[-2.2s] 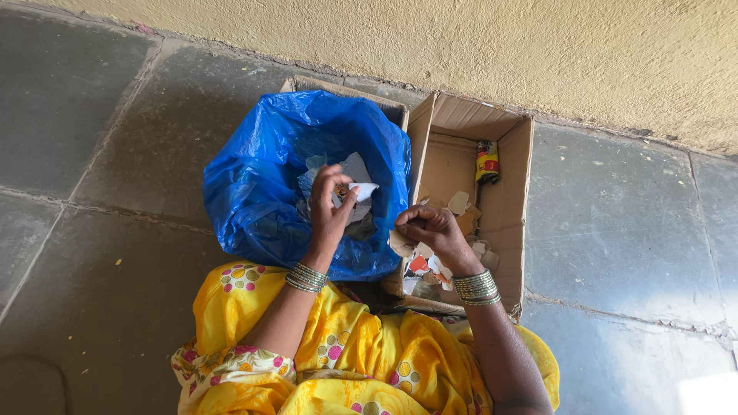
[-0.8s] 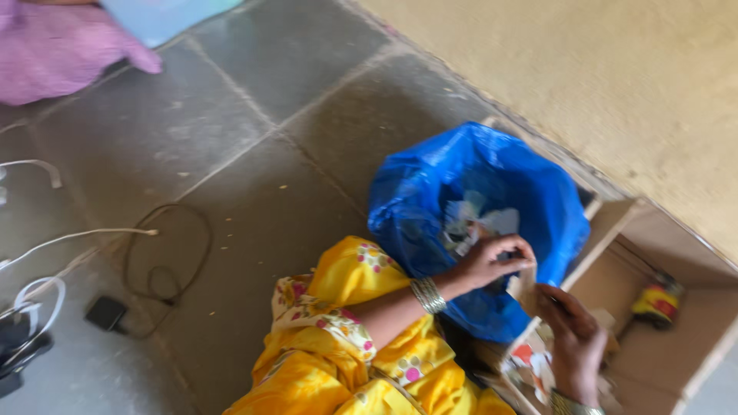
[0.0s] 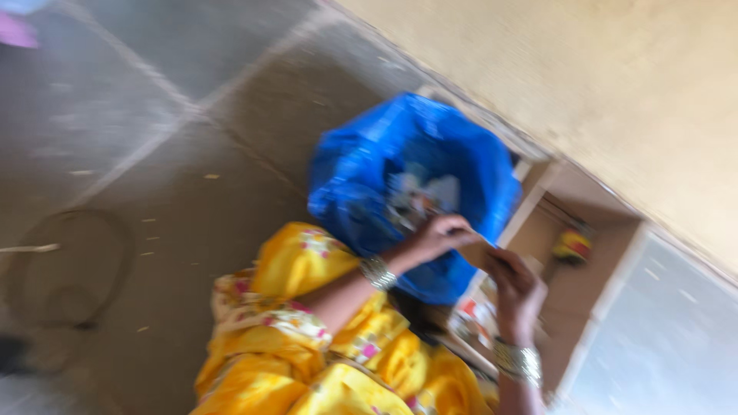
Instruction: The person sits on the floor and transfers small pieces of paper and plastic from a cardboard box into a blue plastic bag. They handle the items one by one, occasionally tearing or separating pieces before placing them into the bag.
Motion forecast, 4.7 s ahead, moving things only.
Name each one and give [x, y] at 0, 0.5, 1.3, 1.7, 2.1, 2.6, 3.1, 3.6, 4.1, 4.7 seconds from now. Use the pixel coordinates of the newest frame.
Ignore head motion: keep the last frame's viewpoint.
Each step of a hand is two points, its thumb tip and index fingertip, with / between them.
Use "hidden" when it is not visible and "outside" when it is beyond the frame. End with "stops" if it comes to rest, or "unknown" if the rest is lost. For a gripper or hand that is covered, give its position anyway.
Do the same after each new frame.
brown cardboard scrap: [476, 250] [454, 222] hidden hidden [411, 210] hidden hidden hidden hidden hidden
tan cardboard piece: hidden hidden hidden hidden [483, 250] [472, 220] [443, 193] stops
small cream cardboard scrap: hidden hidden hidden hidden hidden hidden [513, 297] [478, 206] hidden hidden
thin beige cardboard scrap: hidden hidden hidden hidden hidden hidden hidden hidden [511, 283] [502, 269]
left hand: [475, 239]/[475, 239] [448, 213]/[447, 208] [442, 203]/[438, 182] [443, 206]/[440, 190] [477, 276]/[479, 254] [468, 224]/[469, 214] [504, 300]/[500, 287] [480, 210]/[465, 205] [489, 251]/[477, 243] [498, 267]/[495, 260]
right hand: [492, 265]/[493, 253] [499, 261]/[501, 254] [496, 279]/[501, 253] [469, 259]/[475, 252] [510, 302]/[511, 295] [518, 303]/[523, 294] [512, 306]/[524, 294] [512, 295]/[510, 288] [517, 294]/[519, 284] [507, 292]/[513, 281]

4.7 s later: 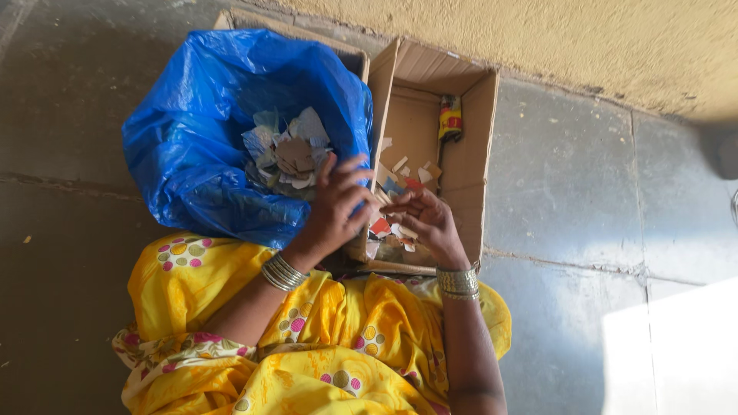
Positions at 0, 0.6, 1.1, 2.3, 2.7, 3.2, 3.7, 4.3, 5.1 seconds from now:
red and white carton scrap: [381, 226] [383, 218] [387, 213] [302, 179] stops
small white paper scrap: hidden hidden hidden hidden [410, 191] [412, 192] [334, 162] hidden hidden
printed brown cardboard piece: hidden hidden hidden hidden hidden hidden [407, 215] [407, 215] [345, 159]
left hand: [376, 202]/[370, 198] [366, 194]/[354, 189] [381, 210]/[373, 211] [338, 163]/[322, 148] [368, 200]/[359, 194] [389, 236]/[396, 227] [342, 174]/[337, 161] [375, 199]/[363, 205] [322, 157]/[314, 157]
right hand: [398, 217]/[400, 203] [393, 219]/[390, 214] [401, 224]/[403, 218] [385, 226]/[383, 206] [412, 212]/[410, 206] [413, 218]/[410, 207] stops

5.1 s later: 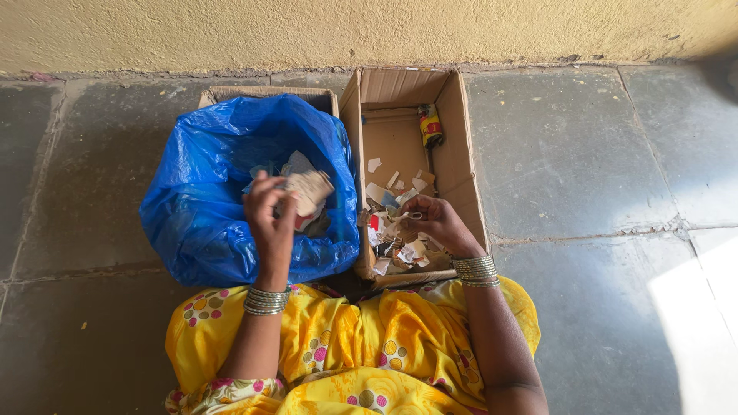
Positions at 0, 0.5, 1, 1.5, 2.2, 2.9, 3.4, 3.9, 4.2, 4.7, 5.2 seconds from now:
printed brown cardboard piece: [308, 190] [278, 192] stops
small pale paper scrap: [408, 216] [396, 207] [311, 191] hidden hidden hidden hidden hidden hidden hidden hidden
small white card scrap: hidden hidden hidden hidden [392, 208] [328, 184] [276, 204] [276, 204] [276, 204] [276, 204] hidden
beige cardboard strip: hidden hidden hidden hidden hidden hidden hidden hidden hidden [382, 218] [301, 183]
left hand: [297, 194]/[290, 196] [397, 246]/[394, 232] [320, 197]/[309, 192] [370, 222]/[360, 218] [346, 204]/[327, 187] [320, 198]/[318, 197] [379, 228]/[369, 228] [295, 187]/[270, 173] [328, 197]/[314, 190] [376, 231]/[368, 219] [310, 193]/[291, 183]
right hand: [403, 226]/[401, 214] [399, 217]/[396, 211] [409, 203]/[406, 201] [406, 206]/[404, 202] [396, 211]/[393, 208] [402, 203]/[392, 217] [397, 233]/[390, 236] [420, 222]/[419, 193] [401, 239]/[394, 221] [393, 223]/[388, 223] [398, 215]/[395, 223]

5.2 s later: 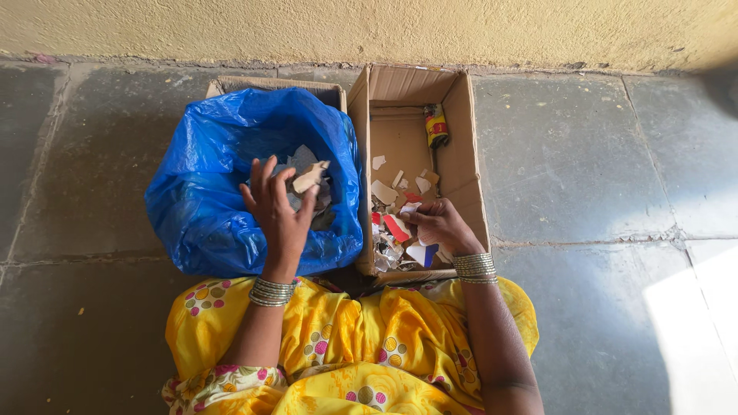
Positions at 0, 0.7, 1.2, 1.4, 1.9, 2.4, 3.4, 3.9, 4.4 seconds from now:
blue and white carton scrap: [422, 254] [422, 254] [359, 204] hidden hidden hidden hidden hidden hidden
red and white carton strip: [397, 228] [397, 228] [397, 228] [397, 228] [397, 228] [394, 227] [320, 186] [311, 198] [302, 210]
left hand: [318, 187]/[298, 176] [343, 196]/[327, 189] [358, 205]/[348, 203] [366, 211]/[347, 179] [375, 217]/[370, 216] [323, 188]/[314, 177] [317, 187]/[311, 187] [361, 212]/[352, 206] [391, 237]/[388, 230]
right hand: [404, 214]/[400, 221] [406, 200]/[401, 207] [417, 192]/[411, 197] [409, 196]/[401, 201] [417, 194]/[402, 207] [394, 240]/[396, 221] [391, 251]/[382, 236] [398, 230]/[393, 219] [406, 210]/[394, 228]

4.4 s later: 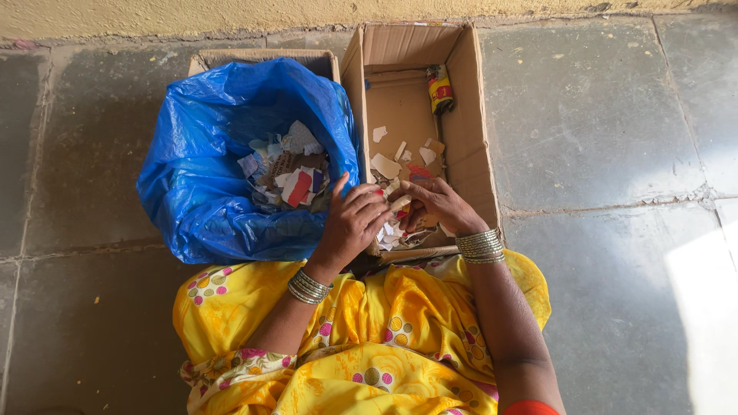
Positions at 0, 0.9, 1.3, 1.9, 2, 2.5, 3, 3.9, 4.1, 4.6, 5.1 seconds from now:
rounded off-white card scrap: [399, 203] [309, 176] stops
small crumpled wrapper: hidden hidden hidden hidden hidden [384, 209] [385, 197] [385, 195] [383, 190] [373, 182] [370, 198]
left hand: [391, 215]/[387, 207] [327, 172]/[322, 166] [345, 181]/[341, 180] [376, 202]/[373, 198] [382, 208]/[380, 198] [381, 207]/[380, 195] [382, 207]/[380, 194] [380, 205]/[381, 201] [371, 195]/[376, 200] [357, 185]/[366, 187] [370, 198]/[368, 196]
right hand: [405, 186]/[394, 204] [413, 199]/[408, 188] [392, 215]/[389, 210] [385, 213]/[386, 211] [382, 208]/[385, 206] [385, 214]/[384, 207] [396, 196]/[391, 193] [400, 180]/[397, 181] [401, 179]/[398, 179] [394, 185]/[393, 180] [374, 205]/[374, 197]

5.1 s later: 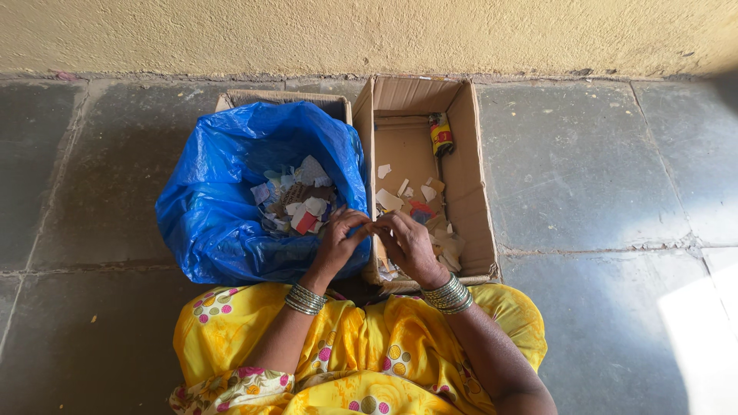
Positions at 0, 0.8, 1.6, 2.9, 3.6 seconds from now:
small crumpled wrapper: [372, 225] [374, 224] [380, 223] [352, 209] hidden
left hand: [372, 225]/[370, 224] [370, 231]/[370, 223] [375, 230]/[374, 230] [360, 212]/[359, 207] [347, 210]/[346, 196]
right hand: [376, 231]/[376, 224] [380, 227]/[376, 223] [389, 220]/[387, 224] [391, 220]/[387, 214] [384, 226]/[381, 219]

